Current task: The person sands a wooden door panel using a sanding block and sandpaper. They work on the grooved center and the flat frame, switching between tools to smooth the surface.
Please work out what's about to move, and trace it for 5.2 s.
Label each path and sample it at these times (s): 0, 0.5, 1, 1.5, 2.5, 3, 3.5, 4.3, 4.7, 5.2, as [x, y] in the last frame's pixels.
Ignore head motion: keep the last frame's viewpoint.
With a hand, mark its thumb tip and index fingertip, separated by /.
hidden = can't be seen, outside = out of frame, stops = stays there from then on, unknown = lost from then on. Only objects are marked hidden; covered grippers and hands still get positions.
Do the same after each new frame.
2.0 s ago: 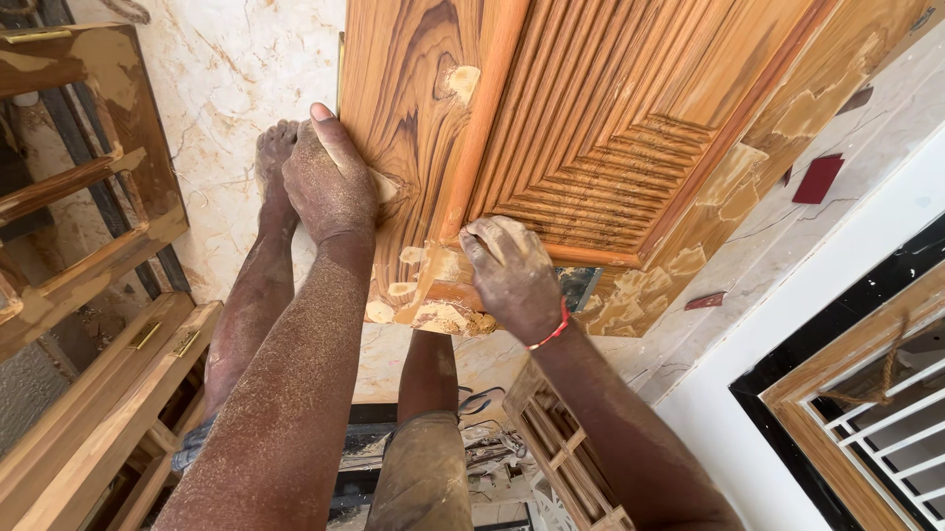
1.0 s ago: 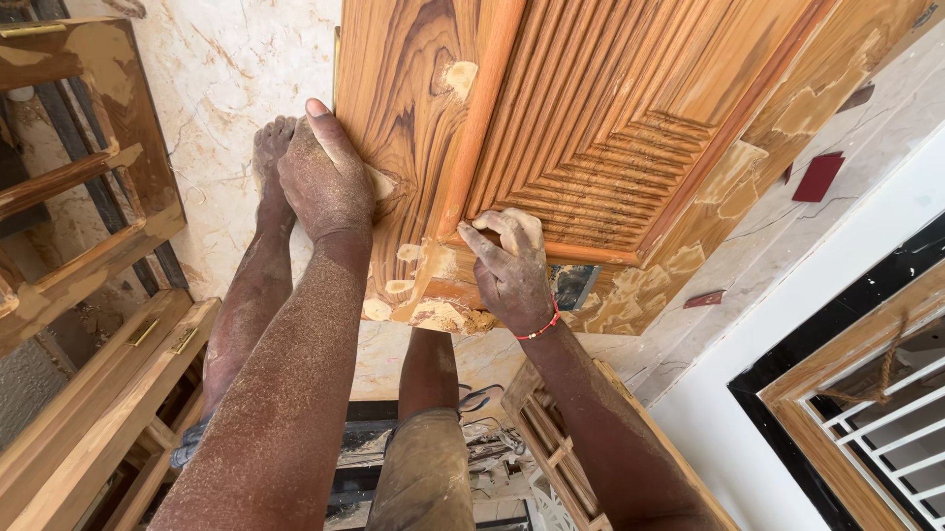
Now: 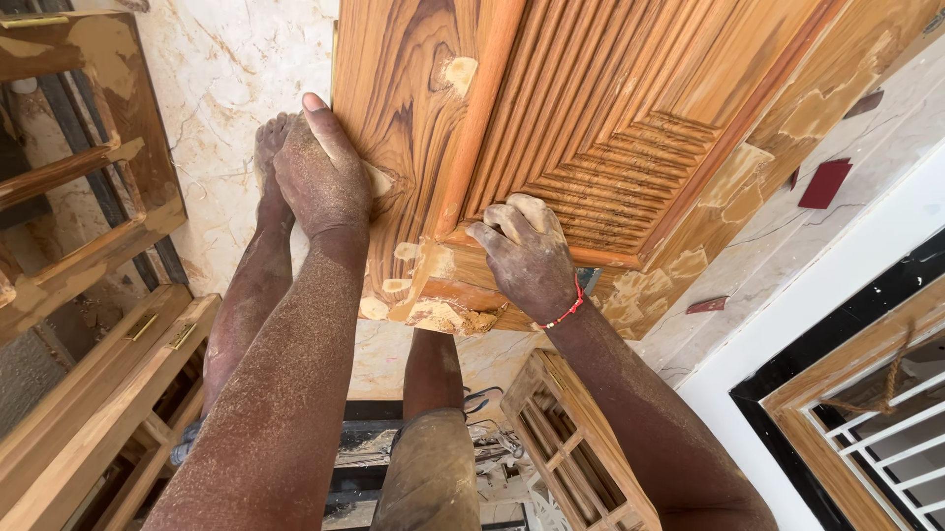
left hand: [312, 92]/[344, 130] [306, 95]/[344, 136] [309, 94]/[347, 141] [312, 96]/[345, 138] [312, 93]/[347, 127] [309, 93]/[349, 131] [312, 84]/[348, 125] [319, 79]/[346, 113] [302, 71]/[340, 104] [299, 64]/[334, 93]
right hand: [488, 242]/[473, 226] [513, 244]/[491, 230] [493, 230]/[466, 218] [497, 236]/[475, 228] [489, 252]/[477, 223] [487, 247]/[472, 219] [470, 223]/[510, 204] [478, 211]/[504, 193] [470, 200]/[493, 184] [464, 189]/[482, 177]

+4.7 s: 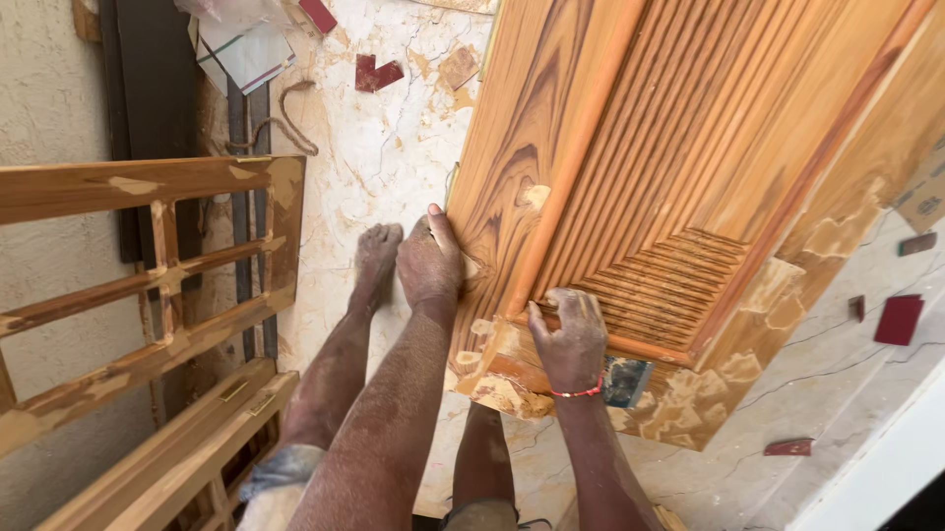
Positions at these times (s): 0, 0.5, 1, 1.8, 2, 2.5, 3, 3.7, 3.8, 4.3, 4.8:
red rectangular scraper: hidden hidden outside outside outside outside [445, 277] [615, 419] [624, 411] [611, 374] [608, 358]
left hand: [429, 206]/[443, 229] [427, 202]/[440, 222] [456, 241]/[447, 235] [399, 184]/[415, 193] [398, 178]/[413, 189] [380, 195]/[386, 192] [434, 272]/[442, 280] [478, 276]/[460, 259] [468, 279]/[451, 262] [450, 290]/[454, 309] [454, 294]/[459, 314]
right hand: [533, 305]/[553, 293] [528, 297]/[543, 288] [413, 112]/[421, 101] outside outside [364, 72]/[377, 52] [466, 333]/[468, 312] [581, 426]/[574, 400] [579, 421]/[578, 395] [571, 382]/[576, 360] [576, 381]/[576, 357]

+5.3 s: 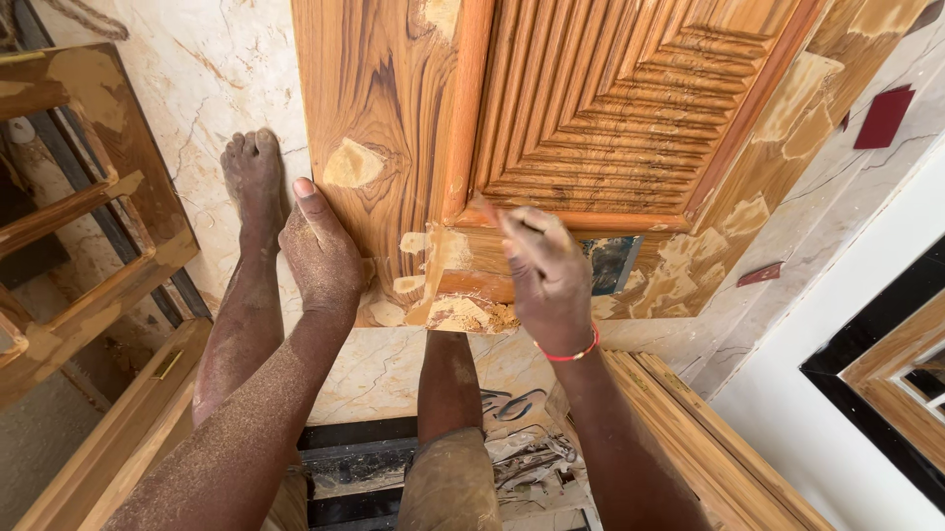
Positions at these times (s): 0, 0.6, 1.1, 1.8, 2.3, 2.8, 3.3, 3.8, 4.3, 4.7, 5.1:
red rectangular scraper: [492, 215] [495, 226] [492, 228] [495, 235] [491, 225] [487, 212] [493, 195] [487, 181] [507, 156] [483, 179] [482, 181]
right hand: [505, 240]/[502, 217] [503, 259]/[506, 228] [496, 252]/[495, 225] [502, 259]/[508, 232] [500, 253]/[501, 226] [509, 224]/[506, 212] [514, 205]/[515, 184] [512, 189]/[519, 166] [532, 170]/[540, 147] [505, 188]/[520, 167] [509, 180]/[528, 165]

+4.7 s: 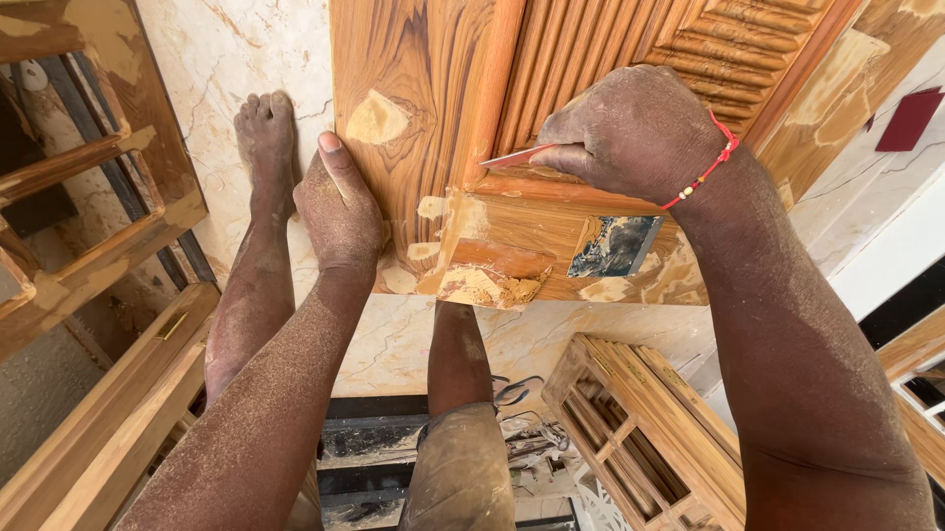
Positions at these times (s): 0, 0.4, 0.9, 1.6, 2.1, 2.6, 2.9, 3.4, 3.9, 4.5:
red rectangular scraper: [517, 155] [515, 157] [524, 156] [522, 185] [370, 19] outside stops
left hand: [328, 134]/[360, 158] [329, 132]/[360, 158] [331, 130]/[362, 157] [322, 130]/[356, 161] [317, 128]/[350, 161] [310, 130]/[350, 166] [316, 133]/[351, 164] [323, 135]/[356, 156] [282, 157]/[275, 142] [296, 107]/[303, 107]
right hand: [539, 167]/[555, 146] [543, 158]/[563, 145] [542, 168]/[558, 151] [549, 199]/[542, 209] [395, 60]/[394, 33] [429, 193]/[433, 153] [519, 328]/[524, 314] [539, 309]/[551, 296] [448, 521]/[456, 493] [404, 434]/[409, 423]

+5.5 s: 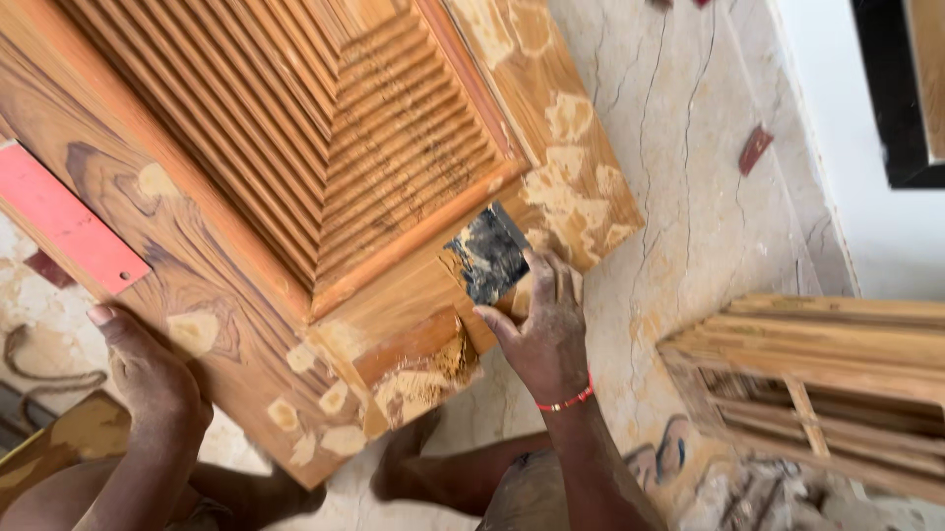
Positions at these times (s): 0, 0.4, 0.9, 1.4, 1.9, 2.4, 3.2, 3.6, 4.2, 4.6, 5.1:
dark metal putty blade: [487, 254] [481, 277] [475, 290] [466, 300] [495, 291] [330, 145] [329, 164] stops
left hand: [90, 320]/[133, 289] [82, 351]/[114, 291] [63, 362]/[112, 299] [64, 353]/[116, 293] [70, 331]/[126, 290] [62, 329]/[119, 286] [85, 334]/[134, 296] [97, 327]/[147, 297] [96, 326]/[142, 290] [87, 330]/[138, 289] [96, 335]/[139, 297]
right hand: [474, 306]/[528, 241] [475, 325]/[528, 242] [465, 333]/[522, 246] [481, 335]/[465, 236] [495, 281]/[510, 250] [338, 105]/[341, 73] [457, 410]/[454, 389] [443, 417]/[447, 392] [450, 409]/[447, 399] [446, 406]/[449, 400] [526, 233]/[511, 204]

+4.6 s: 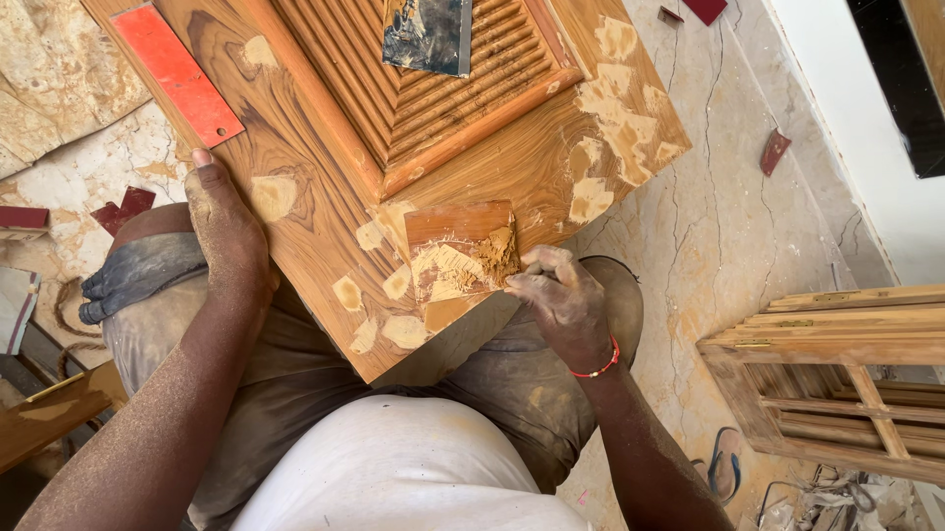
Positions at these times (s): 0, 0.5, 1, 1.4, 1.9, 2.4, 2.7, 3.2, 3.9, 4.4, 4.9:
left hand: [194, 159]/[231, 153] [202, 166]/[229, 163] [205, 164]/[223, 162] [201, 172]/[227, 164] [202, 172]/[228, 163] [204, 174]/[225, 162] [205, 172]/[230, 160] [204, 169]/[229, 164] [203, 171]/[242, 184] stops
right hand: [507, 288]/[512, 278] [592, 131]/[577, 108] [593, 118]/[593, 89] [599, 110]/[587, 81] [583, 117]/[576, 87] [610, 106]/[599, 87] [605, 102]/[593, 80] [616, 94]/[601, 83] [571, 128]/[566, 97] [529, 155]/[527, 128] [483, 198]/[468, 174]

